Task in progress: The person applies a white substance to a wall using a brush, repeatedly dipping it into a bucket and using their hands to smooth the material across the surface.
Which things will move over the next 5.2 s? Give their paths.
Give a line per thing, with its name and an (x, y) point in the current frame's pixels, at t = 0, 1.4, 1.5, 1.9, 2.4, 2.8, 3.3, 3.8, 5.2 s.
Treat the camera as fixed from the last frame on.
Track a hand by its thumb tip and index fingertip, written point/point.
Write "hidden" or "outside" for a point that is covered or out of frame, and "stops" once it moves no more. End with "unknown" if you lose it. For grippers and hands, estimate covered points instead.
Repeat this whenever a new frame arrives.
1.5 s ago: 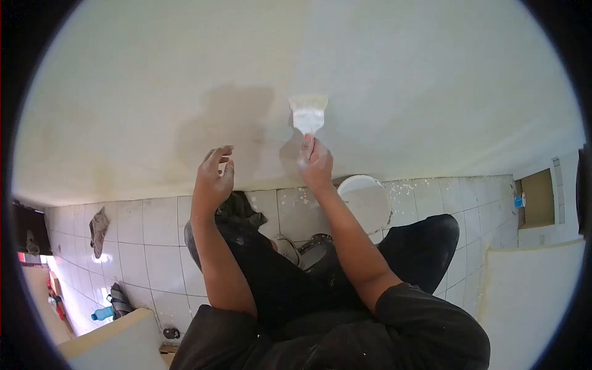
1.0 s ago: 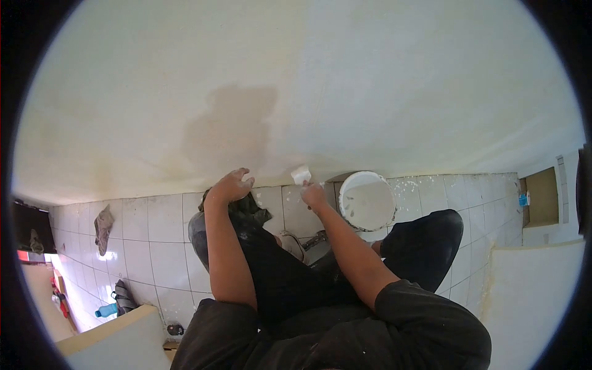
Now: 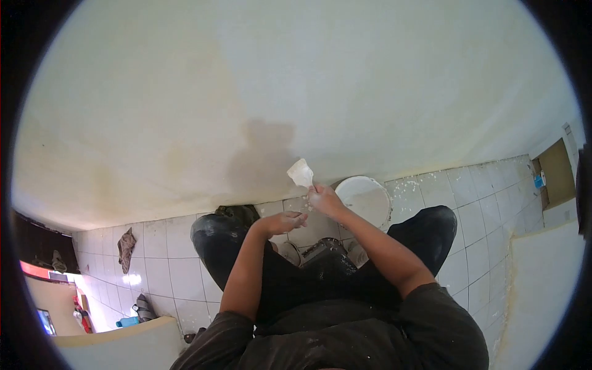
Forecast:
white paint-covered brush: (303, 178) (295, 138) (302, 152) (312, 83) (323, 128) (337, 98) (337, 101) (330, 161) (347, 212)
left hand: (307, 214)/(305, 221) (296, 149)/(304, 161) (302, 158)/(309, 169) (307, 83)/(314, 90) (326, 140)/(330, 151) (335, 101)/(337, 104) (340, 114)/(346, 128) (333, 169)/(335, 179) (343, 219)/(342, 219)
right hand: (308, 190)/(311, 193) (326, 190)/(334, 193) (328, 187)/(335, 189) (333, 177)/(340, 181) (339, 175)/(345, 176) (351, 167)/(357, 173) (373, 164)/(379, 169) (385, 176)/(390, 180) (418, 161)/(420, 148)

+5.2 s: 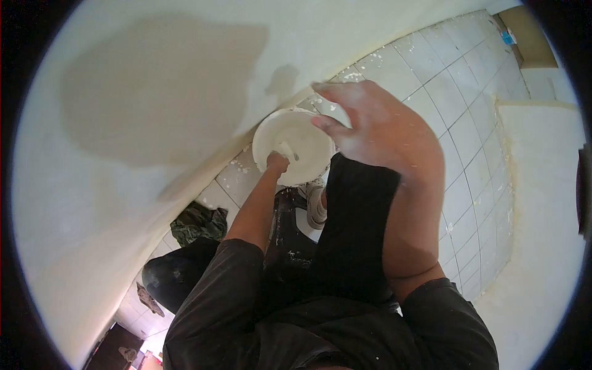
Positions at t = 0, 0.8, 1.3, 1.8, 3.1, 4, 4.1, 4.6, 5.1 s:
white paint-covered brush: (285, 153) (284, 152) (289, 155) (288, 154) (219, 237) (167, 267) (156, 267) (118, 245) (64, 259)
left hand: (284, 165)/(284, 163) (285, 158)/(284, 160) (292, 168)/(288, 167) (294, 168)/(288, 169) (239, 291)/(238, 252) (165, 265)/(174, 256) (168, 244)/(171, 238) (144, 260)/(149, 254) (144, 268)/(150, 262)
right hand: (323, 116)/(318, 81) (309, 90)/(312, 79) (305, 88)/(308, 78) (302, 88)/(305, 80) (281, 268)/(303, 251) (197, 289)/(195, 283) (191, 287)/(186, 286) (141, 267)/(144, 261) (83, 274)/(87, 267)

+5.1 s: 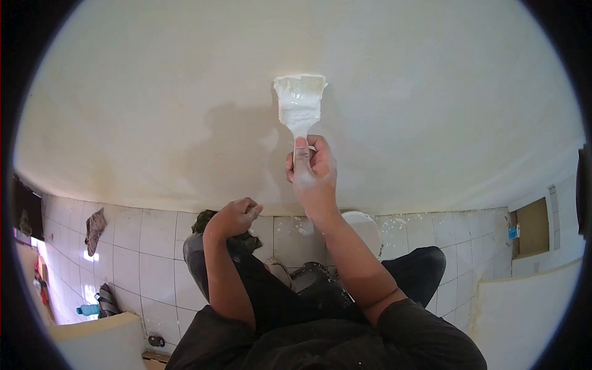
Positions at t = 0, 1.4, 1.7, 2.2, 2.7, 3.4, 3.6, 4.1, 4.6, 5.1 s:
white paint-covered brush: (300, 115) (291, 162) (323, 14) (297, 173) (291, 108) (378, 17) (329, 97) (340, 111) (343, 60) (371, 131)
left hand: (260, 207)/(254, 210) (248, 181)/(249, 184) (246, 173)/(250, 172) (234, 176)/(245, 166) (231, 174)/(243, 164) (256, 177)/(266, 167) (260, 178)/(269, 167) (293, 196)/(298, 180) (301, 210)/(297, 169) (286, 208)/(283, 173)
right hand: (295, 142)/(294, 146) (288, 166)/(284, 185) (311, 33)/(293, 80) (294, 177)/(291, 195) (284, 140)/(288, 145) (368, 43)/(346, 76) (321, 122)/(322, 134) (348, 118)/(341, 149) (330, 98)/(335, 98) (402, 122)/(409, 121)

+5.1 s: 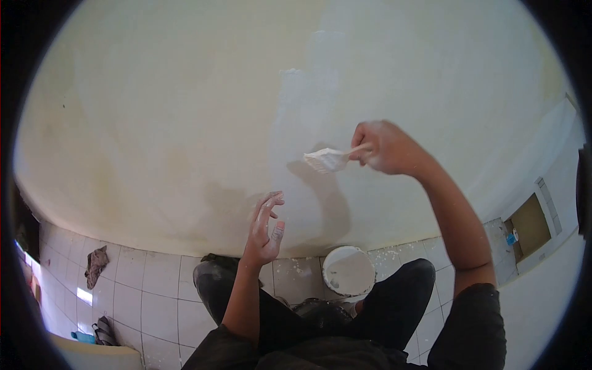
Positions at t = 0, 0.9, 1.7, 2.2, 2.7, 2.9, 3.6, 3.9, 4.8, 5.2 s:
white paint-covered brush: (335, 159) (353, 93) outside (313, 52) (316, 15) outside (349, 27) outside (328, 81) outside
left hand: (283, 220)/(279, 195) (273, 192)/(271, 159) (273, 194)/(270, 163) (276, 194)/(274, 167) (277, 203)/(275, 170) (279, 200)/(277, 169) (281, 205)/(280, 175) (279, 205)/(278, 174) (289, 210)/(288, 181) (290, 210)/(290, 182)
right hand: (354, 149)/(360, 148) (351, 84)/(359, 76) (323, 10)/outside (326, 71)/(327, 64) (318, 8)/(331, 6) outside (353, 24)/(346, 18) (356, 3)/outside (345, 97)/(332, 86) outside

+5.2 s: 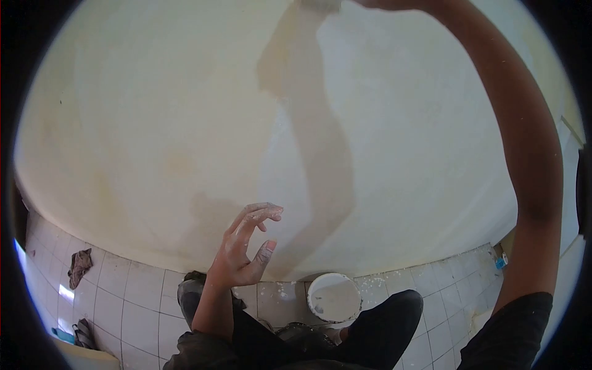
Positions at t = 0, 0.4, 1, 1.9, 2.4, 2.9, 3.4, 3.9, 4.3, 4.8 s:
white paint-covered brush: (324, 4) (295, 86) (325, 9) (340, 25) (340, 116) (342, 56) (354, 50) (359, 49) (363, 40) (344, 3)
left hand: (275, 241)/(277, 213) (267, 238)/(268, 208) (261, 238)/(260, 208) (270, 236)/(270, 207) (275, 242)/(277, 212) (279, 237)/(281, 209) (275, 237)/(279, 213) (274, 239)/(280, 213) (275, 242)/(282, 216) (270, 240)/(278, 216)
right hand: outside (319, 115)/(313, 113) (332, 6)/(344, 16) (357, 50)/(340, 36) (347, 118)/(334, 112) (352, 88)/(354, 89) (373, 72)/(372, 71) (392, 55)/(380, 50) (387, 43)/(393, 37) (349, 2)/outside

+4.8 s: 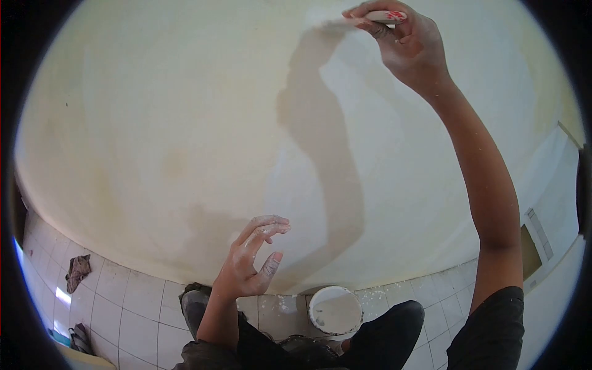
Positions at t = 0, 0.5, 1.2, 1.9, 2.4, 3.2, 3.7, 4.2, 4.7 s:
white paint-covered brush: (353, 22) (320, 38) (324, 55) (310, 133) (338, 26) (367, 27) (320, 184) (311, 107) (288, 188)
left hand: (278, 252)/(286, 229) (272, 252)/(280, 230) (273, 252)/(281, 233) (272, 252)/(280, 234) (273, 251)/(279, 233) (272, 251)/(279, 234) (270, 250)/(276, 233) (270, 247)/(273, 231) (258, 237)/(262, 227)
right hand: (358, 21)/(357, 16) (325, 65)/(318, 49) (336, 51)/(329, 42) (321, 167)/(308, 160) (348, 29)/(339, 21) (374, 21)/(374, 21) (329, 215)/(321, 207) (309, 149)/(302, 134) (302, 203)/(295, 199)

